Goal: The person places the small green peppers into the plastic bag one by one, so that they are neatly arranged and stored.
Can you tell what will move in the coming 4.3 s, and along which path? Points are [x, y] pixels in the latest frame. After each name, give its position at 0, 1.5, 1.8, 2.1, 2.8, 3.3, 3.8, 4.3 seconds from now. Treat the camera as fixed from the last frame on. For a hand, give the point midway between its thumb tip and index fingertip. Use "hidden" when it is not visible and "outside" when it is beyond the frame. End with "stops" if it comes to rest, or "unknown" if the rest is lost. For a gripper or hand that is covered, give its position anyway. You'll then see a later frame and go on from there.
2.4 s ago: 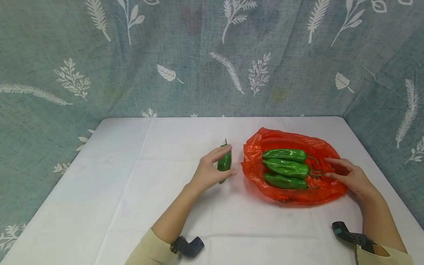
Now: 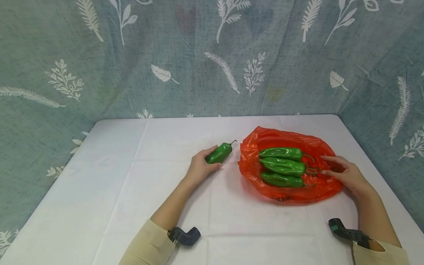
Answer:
small green pepper: [219, 154] [219, 129] [224, 125] [231, 123] [255, 119] [274, 125] [291, 136] [293, 145]
left hand: [212, 155] [211, 131] [216, 128] [222, 126] [244, 122] [263, 128] [279, 138] [282, 147]

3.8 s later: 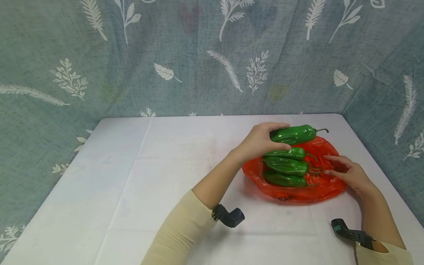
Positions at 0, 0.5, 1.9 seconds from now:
small green pepper: [293, 135] [295, 144] [290, 155]
left hand: [282, 137] [285, 146] [278, 155]

